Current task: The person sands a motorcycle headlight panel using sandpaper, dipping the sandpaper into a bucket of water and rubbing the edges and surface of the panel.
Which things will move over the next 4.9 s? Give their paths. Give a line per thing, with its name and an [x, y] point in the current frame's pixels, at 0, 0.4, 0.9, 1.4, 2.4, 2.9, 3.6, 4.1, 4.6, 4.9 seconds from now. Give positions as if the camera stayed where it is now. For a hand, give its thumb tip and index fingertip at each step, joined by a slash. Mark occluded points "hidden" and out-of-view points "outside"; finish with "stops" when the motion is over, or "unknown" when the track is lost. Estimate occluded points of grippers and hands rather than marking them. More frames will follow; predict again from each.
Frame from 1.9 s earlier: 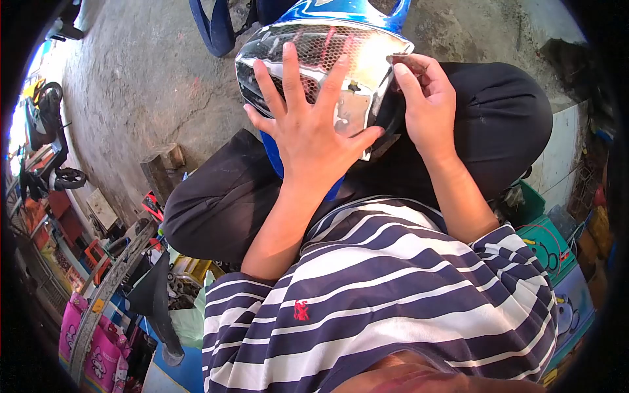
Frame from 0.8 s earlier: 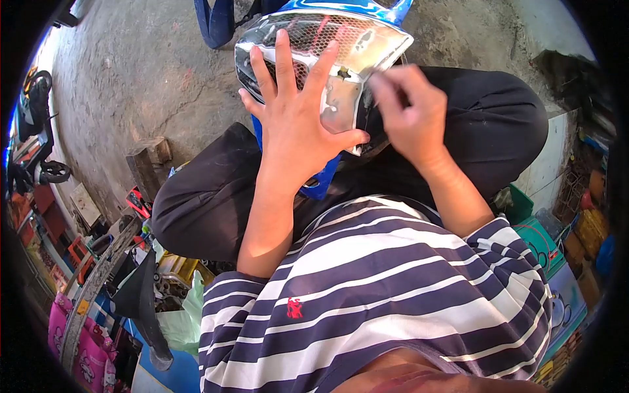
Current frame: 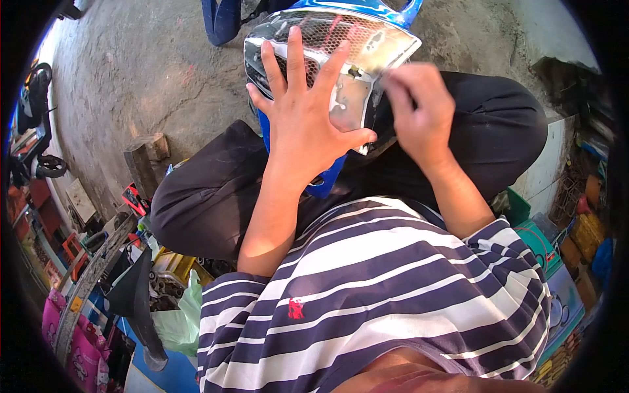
folded piece of dark sandpaper: [389, 74] [398, 67] [410, 54] [402, 58] [382, 75] [404, 56] [370, 86] [397, 62] [387, 61] [389, 60]
right hand: [387, 82]/[390, 74] [397, 74]/[399, 64] [407, 64]/[410, 56] [401, 66]/[404, 55] [384, 80]/[385, 72] [397, 68]/[403, 58] [368, 97]/[370, 89] [392, 70]/[394, 61] stops

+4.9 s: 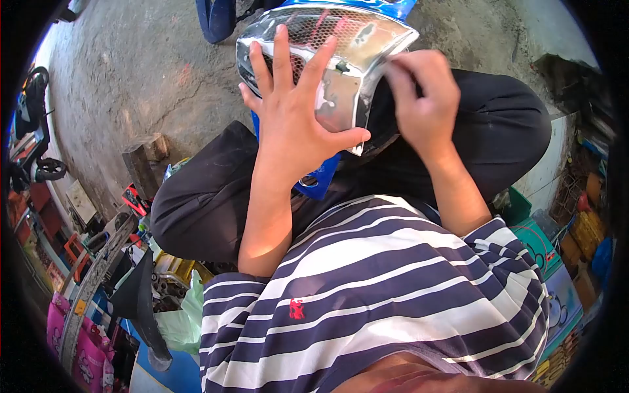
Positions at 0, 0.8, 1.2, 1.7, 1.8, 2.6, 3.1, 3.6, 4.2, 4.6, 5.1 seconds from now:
blue and chrome headlight panel: [324, 61] [325, 61] [327, 63] [324, 62] [324, 62] hidden hidden [325, 63] [324, 60] [330, 63] [336, 66]
folded piece of dark sandpaper: [390, 61] [364, 88] [387, 65] [383, 71] [366, 87] [390, 62] [384, 71] [407, 53] [384, 66] [397, 59] [390, 67]
right hand: [388, 68]/[391, 59] [366, 97]/[369, 86] [384, 75]/[388, 65] [381, 80]/[384, 71] [368, 94]/[370, 84] [386, 72]/[393, 63] [380, 82]/[384, 71] [400, 62]/[406, 54] [384, 74]/[387, 65] [390, 68]/[394, 58] [382, 78]/[386, 69]

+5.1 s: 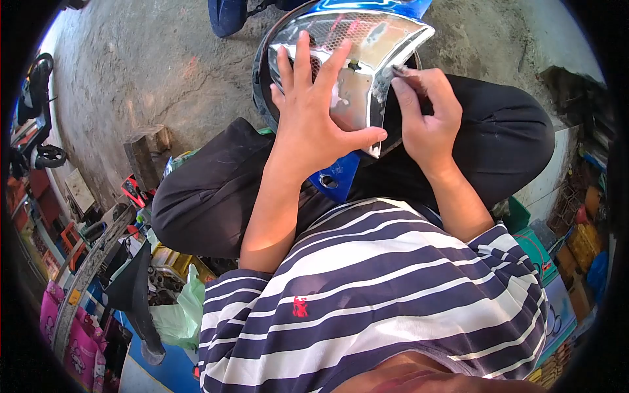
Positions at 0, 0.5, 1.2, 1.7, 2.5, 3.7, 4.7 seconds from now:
blue and chrome headlight panel: [349, 67] [355, 70] [359, 72] [361, 73] stops
folded piece of dark sandpaper: [402, 72] [422, 55] [402, 69] [430, 52] [413, 66] [395, 88] [435, 56]
left hand: [371, 135]/[352, 48] [375, 142]/[380, 63] unknown
right hand: [394, 82]/[399, 73] [416, 62]/[419, 54] [405, 72]/[405, 62] [420, 67]/[423, 57] [412, 73]/[413, 62] [402, 88]/[401, 77] [433, 63]/[435, 55]

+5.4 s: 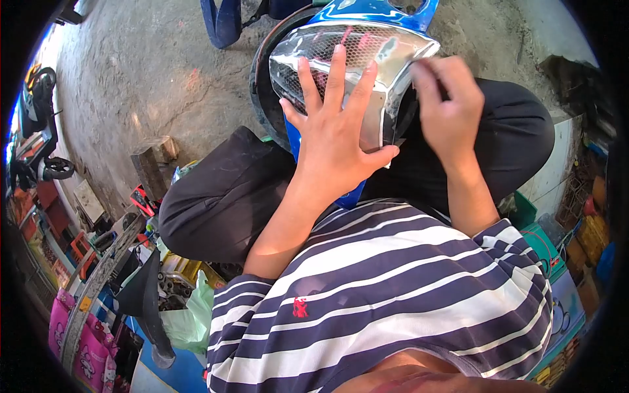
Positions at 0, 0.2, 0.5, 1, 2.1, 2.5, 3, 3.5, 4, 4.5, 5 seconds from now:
blue and chrome headlight panel: [354, 77] [353, 77] [352, 77] [351, 79] [361, 89] [366, 100] [337, 112] [298, 105] [327, 90] [338, 112] [341, 118]
folded piece of dark sandpaper: [419, 64] [419, 58] [417, 59] [386, 93] [477, 7] [460, 35] [491, 15] [504, 18] [498, 15] [514, 19] [517, 29]
left hand: [381, 152]/[374, 69] [380, 152]/[371, 67] [381, 151]/[371, 67] [382, 147]/[370, 65] [360, 109]/[318, 79] [370, 129]/[305, 92] [296, 108]/[291, 65] [235, 71]/[273, 54] [318, 52]/[327, 47] [332, 37]/[348, 40] [318, 71]/[281, 32]
right hand: [416, 70]/[417, 61] [417, 67]/[420, 57] [416, 67]/[417, 57] [386, 103]/[386, 90] [460, 26]/outside [450, 48]/[445, 23] [474, 24]/[471, 0] [491, 29]/[486, 3] [481, 24]/outside [499, 30]/[492, 0] [500, 37]/[492, 16]

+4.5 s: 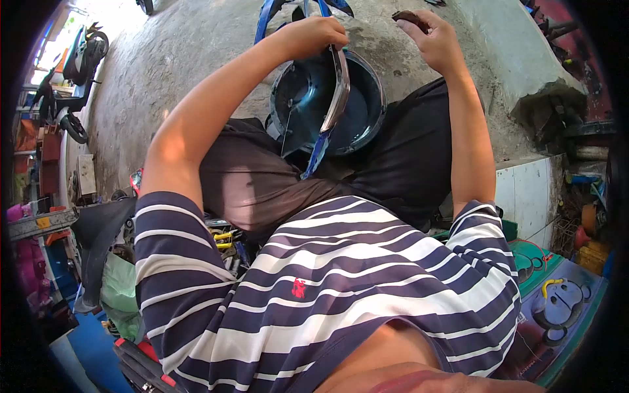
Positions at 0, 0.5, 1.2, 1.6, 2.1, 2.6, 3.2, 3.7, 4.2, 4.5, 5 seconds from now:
blue and chrome headlight panel: [324, 88] [326, 98] [327, 100] [327, 98] [339, 92] [334, 93] [336, 92] [338, 91] [336, 90] [336, 90] [331, 98]
folded piece of dark sandpaper: [409, 18] [409, 20] [351, 85] [343, 92] [324, 113] [330, 103] [336, 101] [318, 110] [319, 111] [320, 111] [339, 94]
left hand: [326, 44]/[333, 45] [317, 61]/[303, 41] [310, 120]/[308, 113] [313, 120]/[307, 127] stops
right hand: [398, 23]/[399, 15] [400, 26]/[397, 21] [352, 90]/[346, 81] [339, 96]/[339, 85] [333, 113]/[326, 103] [333, 106]/[329, 95] [333, 106]/[337, 96] [325, 117]/[318, 109] [328, 112]/[321, 105] [328, 113]/[321, 106] [340, 101]/[335, 91]

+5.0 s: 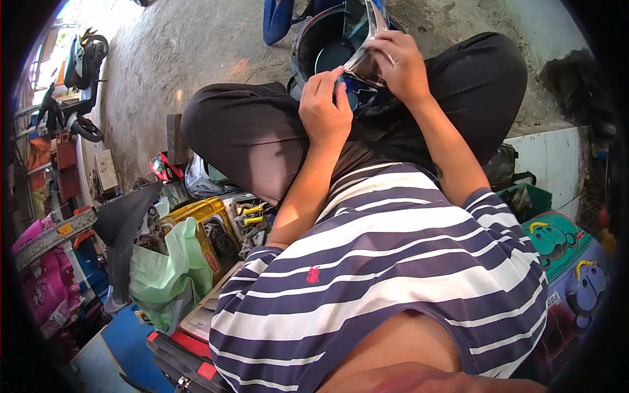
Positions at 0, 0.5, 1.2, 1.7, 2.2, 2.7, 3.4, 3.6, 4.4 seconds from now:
blue and chrome headlight panel: [364, 51] [364, 49] [367, 48] [365, 48] [366, 48] [368, 45] [370, 40] [366, 44] [370, 40]
folded piece of dark sandpaper: [371, 47] [370, 48] [367, 56] [374, 47] [375, 45] [365, 57] [356, 61] [380, 40] [354, 67]
left hand: [341, 84]/[338, 67] [347, 82]/[343, 66] [351, 86]/[344, 62] [348, 83]/[342, 63] [348, 79]/[343, 63] stops
right hand: [373, 55]/[366, 44] [374, 54]/[368, 41] [370, 62]/[363, 52] [376, 52]/[370, 43] [378, 50]/[373, 40] [372, 61]/[364, 52] [363, 61]/[358, 54] [380, 45]/[378, 37] [360, 71]/[356, 63]

